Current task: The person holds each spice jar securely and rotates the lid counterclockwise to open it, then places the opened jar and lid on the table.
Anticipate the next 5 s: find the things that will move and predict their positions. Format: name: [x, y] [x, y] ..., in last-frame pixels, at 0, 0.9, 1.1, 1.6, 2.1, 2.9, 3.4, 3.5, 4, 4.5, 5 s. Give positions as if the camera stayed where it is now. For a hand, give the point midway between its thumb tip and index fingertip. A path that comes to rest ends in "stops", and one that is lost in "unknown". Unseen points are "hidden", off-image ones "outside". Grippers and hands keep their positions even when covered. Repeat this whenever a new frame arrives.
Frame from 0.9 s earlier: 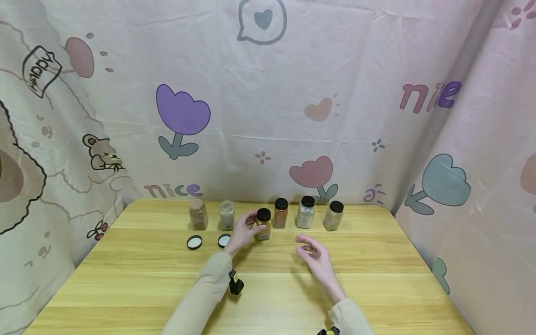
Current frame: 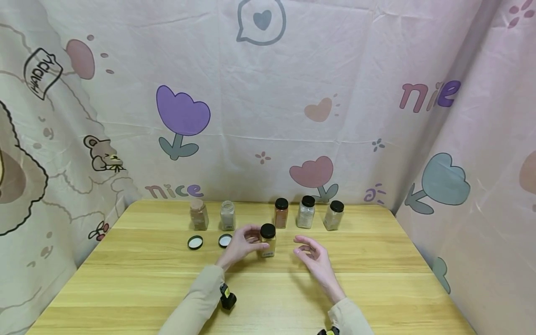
glass jar of yellow spice: [268, 244] [273, 256] stops
black screw lid: [268, 230] [273, 241] stops
left hand: [261, 241] [267, 251] [267, 253] [269, 256] stops
right hand: [290, 247] [271, 243] [266, 242] stops

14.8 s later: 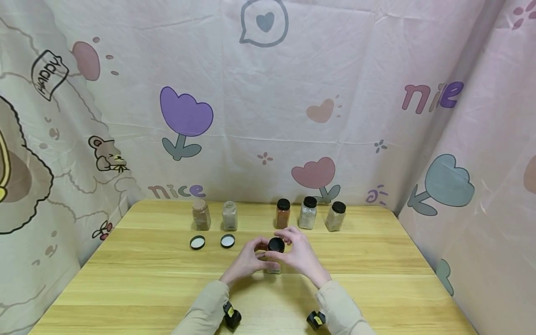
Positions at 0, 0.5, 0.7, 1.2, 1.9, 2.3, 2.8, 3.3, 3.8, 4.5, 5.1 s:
glass jar of yellow spice: [275, 260] [275, 260] [275, 260] [275, 260] [275, 258] [275, 258] [271, 254] [266, 245] [262, 234] [259, 224] [258, 219]
black screw lid: [276, 245] [276, 245] [276, 245] [277, 245] [281, 239] [287, 238] [289, 240] [287, 243] [283, 245] [275, 247] [271, 250]
left hand: [271, 259] [271, 259] [272, 259] [271, 260] [271, 259] [271, 258] [267, 254] [261, 243] [258, 232] [254, 221] [253, 215]
right hand: [264, 247] [266, 247] [264, 247] [265, 247] [271, 241] [279, 236] [283, 237] [282, 242] [278, 244] [271, 248] [266, 250]

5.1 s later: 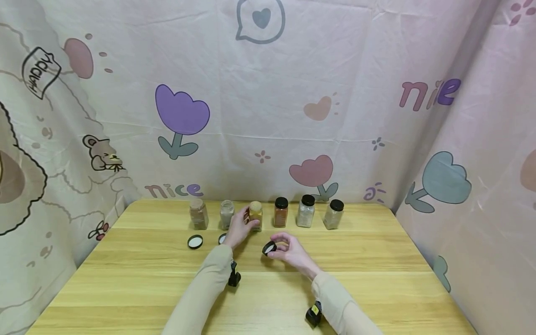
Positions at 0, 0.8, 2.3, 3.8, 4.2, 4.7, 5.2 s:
black screw lid: [269, 248] [263, 246] [254, 240] stops
left hand: [251, 214] [243, 221] [231, 218] [255, 229] [262, 225] [269, 214] [273, 209]
right hand: [264, 249] [257, 246] [253, 241] [288, 237] [290, 236] stops

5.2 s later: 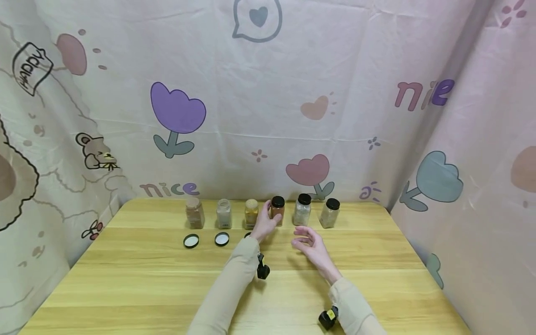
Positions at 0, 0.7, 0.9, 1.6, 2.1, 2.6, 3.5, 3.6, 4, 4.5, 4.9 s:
glass jar of red spice: [277, 214] [279, 226] [277, 232] [273, 249] [274, 257] stops
black screw lid: [278, 202] [279, 212] [278, 218] [274, 235] [274, 243] stops
left hand: [270, 208] [272, 221] [271, 228] [267, 245] [267, 256] stops
right hand: [290, 237] [289, 237] [288, 237] [281, 240] [272, 243] [266, 245] stops

